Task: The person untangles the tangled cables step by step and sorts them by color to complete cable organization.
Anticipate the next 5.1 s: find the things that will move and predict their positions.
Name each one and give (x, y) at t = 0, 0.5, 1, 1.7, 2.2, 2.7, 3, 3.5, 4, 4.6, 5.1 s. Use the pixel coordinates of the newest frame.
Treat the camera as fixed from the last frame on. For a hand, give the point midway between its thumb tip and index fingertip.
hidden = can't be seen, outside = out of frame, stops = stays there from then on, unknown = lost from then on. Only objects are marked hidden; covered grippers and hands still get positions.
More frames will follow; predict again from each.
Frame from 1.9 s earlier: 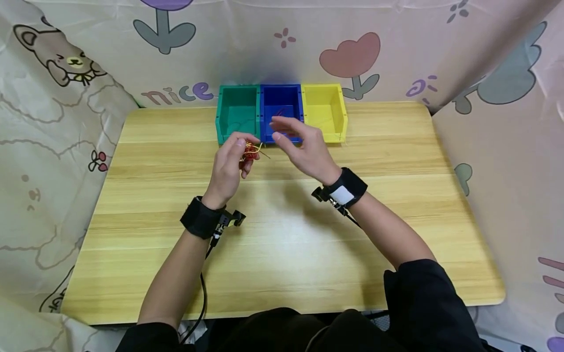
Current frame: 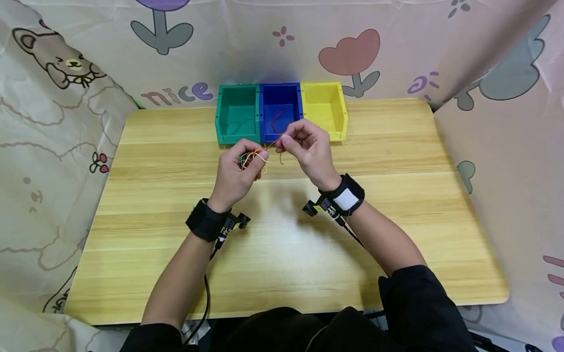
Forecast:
tangled bundle of colored cables: (252, 158) (254, 159) (255, 153) (257, 152) (262, 162) (255, 160) (250, 160) (242, 160) (241, 163) (220, 158) (222, 161)
left hand: (268, 153) (270, 152) (259, 153) (262, 141) (274, 159) (266, 161) (263, 157) (257, 154) (253, 161) (229, 155) (235, 159)
right hand: (285, 137) (267, 137) (281, 130) (290, 124) (298, 119) (270, 136) (263, 148) (272, 155) (282, 153) (327, 126) (295, 113)

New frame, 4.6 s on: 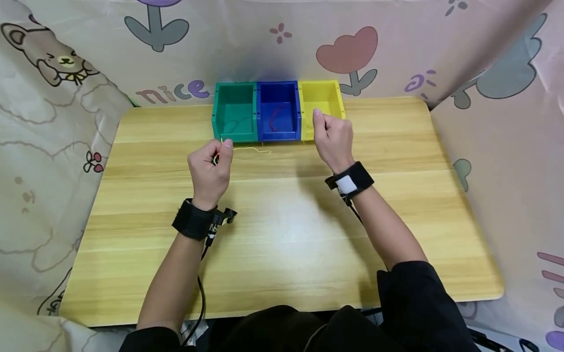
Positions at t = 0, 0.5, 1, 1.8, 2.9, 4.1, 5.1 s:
tangled bundle of colored cables: (218, 157) (219, 160) (220, 160) (219, 161) (233, 161) (241, 154) (245, 154)
thin red cable: hidden (283, 116) (271, 122) (274, 127) stops
left hand: (227, 154) (233, 158) (234, 158) (234, 158) (231, 151) (241, 138) (261, 141)
right hand: (325, 125) (293, 111) (281, 109) (269, 105) (237, 149) (244, 161) (255, 160)

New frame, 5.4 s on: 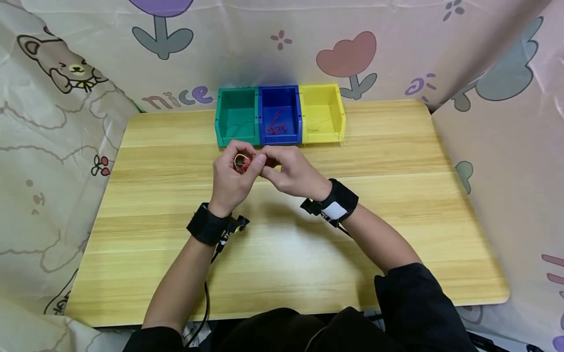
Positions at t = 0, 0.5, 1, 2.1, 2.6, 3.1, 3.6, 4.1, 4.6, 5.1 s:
tangled bundle of colored cables: (242, 162) (244, 168) (242, 171) (241, 166) (251, 172) (249, 172) (221, 167) (214, 164) (217, 161) (212, 161)
thin green cable: hidden hidden (275, 144) (269, 154) (286, 147) (273, 170) (283, 170) (290, 153) (257, 122) (234, 117)
left hand: (260, 154) (264, 166) (260, 172) (262, 162) (272, 169) (262, 168) (235, 162) (229, 158) stops
right hand: (257, 169) (267, 165) (286, 136) (270, 148) (284, 127) (267, 141) (285, 149) (290, 126) (254, 96) (232, 88)

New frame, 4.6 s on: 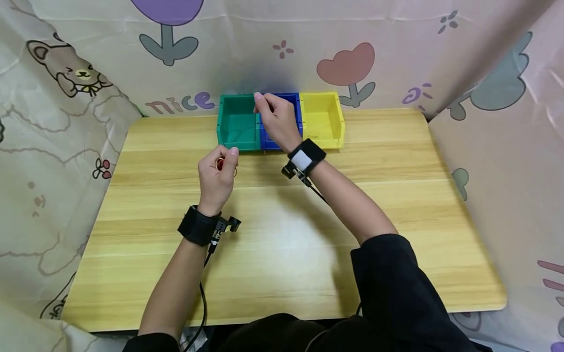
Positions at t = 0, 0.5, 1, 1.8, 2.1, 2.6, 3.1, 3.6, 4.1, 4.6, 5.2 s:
tangled bundle of colored cables: (221, 164) (216, 164) (213, 165) (231, 167) (235, 167) (244, 169) (250, 161) (255, 166) (236, 166) (244, 167) (243, 166)
thin green cable: (261, 127) (238, 122) (238, 134) stops
left hand: (236, 158) (233, 158) (230, 158) (234, 152) (233, 149) (243, 150) (265, 155) (258, 158) (226, 150) (235, 152) (243, 159)
right hand: (257, 102) (236, 94) (238, 92) (235, 122) (236, 151) (247, 172) (259, 166) (263, 173) (271, 169) (265, 166) (270, 168)

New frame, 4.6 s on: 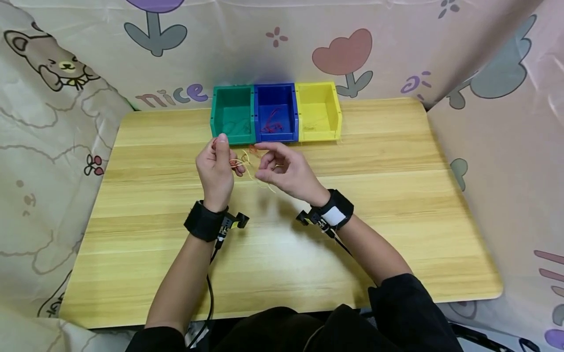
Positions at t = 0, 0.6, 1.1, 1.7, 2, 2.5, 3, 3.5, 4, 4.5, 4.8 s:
tangled bundle of colored cables: (237, 162) (236, 161) (227, 162) (222, 161) (222, 161) (226, 161) (229, 159) (238, 158) (239, 165) (229, 162) (220, 158)
thin red cable: (256, 154) (258, 163) (290, 144) (270, 115) (269, 123) (272, 126) stops
thin yellow cable: (248, 166) (245, 162) (244, 171) (237, 171) (237, 171) (239, 170) (240, 163) (249, 155) (258, 157) (257, 162) (259, 163)
left hand: (227, 147) (236, 154) (226, 158) (222, 159) (222, 159) (227, 158) (227, 154) (239, 150) (247, 160) (241, 157) (234, 155)
right hand: (258, 161) (264, 162) (298, 132) (281, 100) (275, 103) (269, 105) (248, 132) (240, 156) (246, 155) (258, 155) (261, 157)

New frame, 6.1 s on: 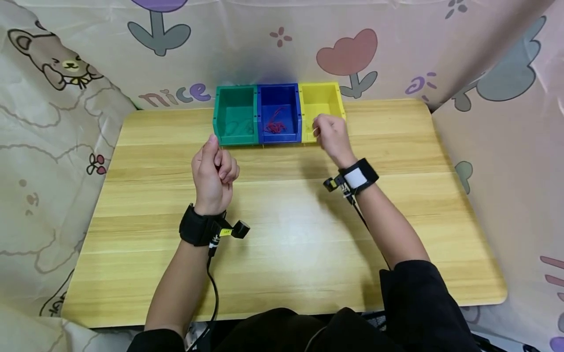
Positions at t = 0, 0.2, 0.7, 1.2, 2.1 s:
left hand: (214, 151) (218, 150) (223, 149) (266, 139) (290, 153)
right hand: (319, 125) (325, 105) (319, 102) (289, 115) (278, 165)

